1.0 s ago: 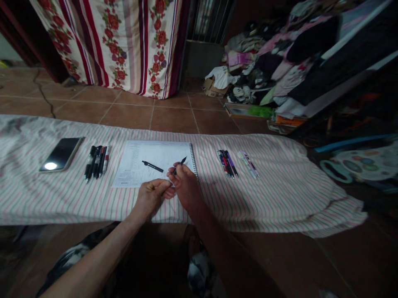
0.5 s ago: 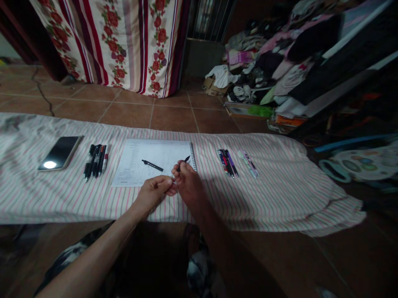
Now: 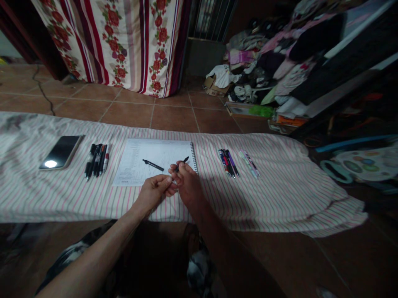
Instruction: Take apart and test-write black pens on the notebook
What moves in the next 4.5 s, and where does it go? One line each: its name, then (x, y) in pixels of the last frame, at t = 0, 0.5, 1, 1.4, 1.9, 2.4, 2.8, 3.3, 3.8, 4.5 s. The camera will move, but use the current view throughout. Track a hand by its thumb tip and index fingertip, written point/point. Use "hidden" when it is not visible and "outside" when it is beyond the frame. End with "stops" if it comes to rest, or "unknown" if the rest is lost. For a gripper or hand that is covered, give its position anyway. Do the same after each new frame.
black pen grip section with refill: (180, 165) (173, 168) (171, 169) (172, 169) (172, 167) (177, 168) (181, 166) stops
left hand: (175, 178)/(177, 182) (172, 177)/(172, 182) (170, 176)/(171, 183) (170, 176)/(169, 192) (171, 175)/(171, 187) (174, 175)/(175, 186) (164, 176)/(172, 174) (166, 178)/(172, 176) (167, 177)/(169, 177) (168, 177)/(168, 180)
right hand: (181, 162)/(178, 164) (172, 167)/(168, 167) (170, 168)/(164, 168) (178, 164)/(173, 163) (178, 163)/(173, 161) (177, 164)/(174, 165) (182, 161)/(180, 162) (184, 161)/(183, 161) (181, 163)/(180, 164) (183, 163)/(185, 167)

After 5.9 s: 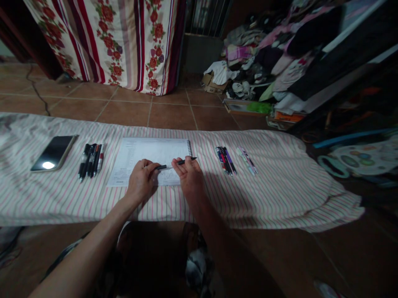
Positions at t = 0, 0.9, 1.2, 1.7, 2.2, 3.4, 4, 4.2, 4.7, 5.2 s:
black pen grip section with refill: (185, 161) (180, 163) (178, 163) (180, 163) (177, 162) (176, 160) (174, 163) (172, 163) stops
left hand: (156, 171)/(161, 165) (160, 171)/(165, 169) (159, 172)/(165, 168) (161, 174)/(165, 173) (164, 174)/(166, 171) (162, 172)/(163, 170) (161, 174)/(161, 181) (159, 175)/(158, 183) (161, 173)/(159, 181) (162, 176)/(162, 183)
right hand: (187, 156)/(188, 159) (182, 159)/(180, 161) (179, 159)/(177, 160) (178, 161)/(176, 160) (176, 160)/(173, 159) (174, 158)/(172, 158) (172, 160)/(169, 162) (170, 163)/(167, 164) (170, 161)/(167, 163) (167, 163)/(164, 162)

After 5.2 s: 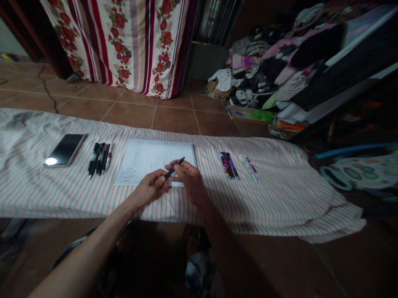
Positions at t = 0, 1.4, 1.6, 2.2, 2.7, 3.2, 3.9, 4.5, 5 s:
black pen grip section with refill: (177, 165) outside outside hidden hidden hidden hidden outside hidden
black pen barrel with clicker: (167, 175) outside outside hidden hidden hidden hidden hidden hidden
left hand: (169, 177)/(168, 184) outside unknown
right hand: (174, 165)/(171, 164) outside unknown

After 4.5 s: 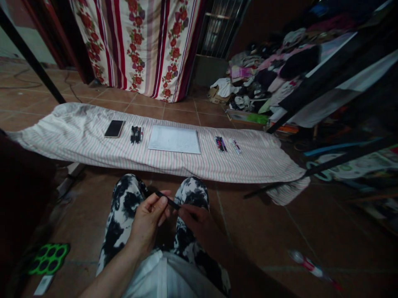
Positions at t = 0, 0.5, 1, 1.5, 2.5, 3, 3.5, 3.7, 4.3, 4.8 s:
black pen grip section with refill: (177, 207) (184, 221) (176, 225) (175, 244) (176, 209) (172, 198) (177, 193) (181, 187) (189, 190) (191, 188)
black pen barrel with clicker: (162, 197) (162, 208) (159, 215) (158, 246) (165, 227) (164, 214) (169, 210) (173, 205) (176, 211) (179, 213)
left hand: (168, 197)/(169, 194) (166, 206)/(168, 206) (164, 214)/(163, 216) (164, 249)/(166, 243) (165, 233)/(170, 228) (168, 217)/(171, 210) (173, 211)/(176, 208) (178, 208)/(179, 206) (174, 206)/(180, 202) (176, 225)/(176, 209)
right hand: (178, 209)/(177, 221) (183, 224)/(181, 221) (178, 224)/(176, 222) (183, 244)/(182, 240) (170, 211)/(168, 217) (166, 195)/(176, 202) (172, 189)/(169, 191) (177, 182)/(175, 192) (189, 180)/(186, 187) (191, 177)/(187, 184)

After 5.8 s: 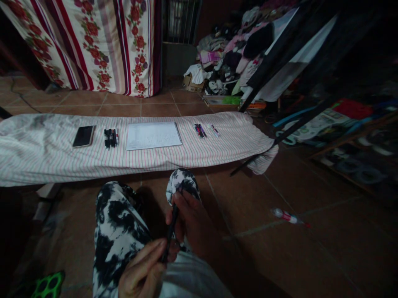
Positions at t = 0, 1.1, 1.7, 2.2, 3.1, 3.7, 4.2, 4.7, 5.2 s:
black pen grip section with refill: (175, 213) (161, 226) (159, 225) (158, 222) (163, 140) (160, 128) (162, 125) (163, 123) (165, 123)
black pen barrel with clicker: (167, 247) (157, 266) (154, 262) (151, 260) (160, 153) (158, 138) (157, 135) (157, 132) (158, 132)
left hand: (163, 262)/(159, 248) (157, 281)/(166, 257) unknown
right hand: (173, 192)/(169, 204) (155, 223)/(155, 234) (153, 220)/(153, 232) (153, 217)/(152, 226) (160, 141)/(156, 139) (161, 129)/(158, 128) (160, 127)/(159, 127) stops

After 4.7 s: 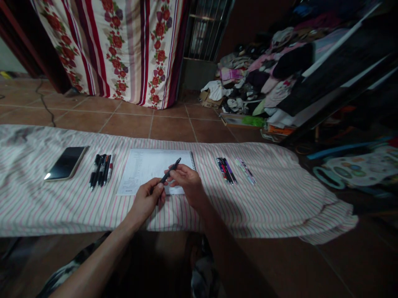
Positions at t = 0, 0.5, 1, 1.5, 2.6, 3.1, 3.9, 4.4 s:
black pen grip section with refill: (174, 166) (177, 167) (179, 166) (174, 169) (173, 167) (175, 168) (187, 163) (193, 163)
black pen barrel with clicker: (163, 180) (165, 180) (166, 180) (164, 180) (166, 180) (167, 181) (169, 186) (167, 189)
left hand: (166, 183)/(168, 186) (169, 183)/(171, 187) (169, 184)/(172, 183) (169, 183)/(171, 183) (172, 182)/(173, 183) (173, 183)/(173, 184) (175, 186)/(176, 188) (176, 190)/(175, 192)
right hand: (170, 171)/(169, 169) (172, 171)/(172, 170) (172, 172)/(173, 172) (170, 175)/(166, 173) (171, 172)/(169, 168) (173, 174)/(168, 169) (182, 166)/(179, 162) (191, 162)/(188, 161)

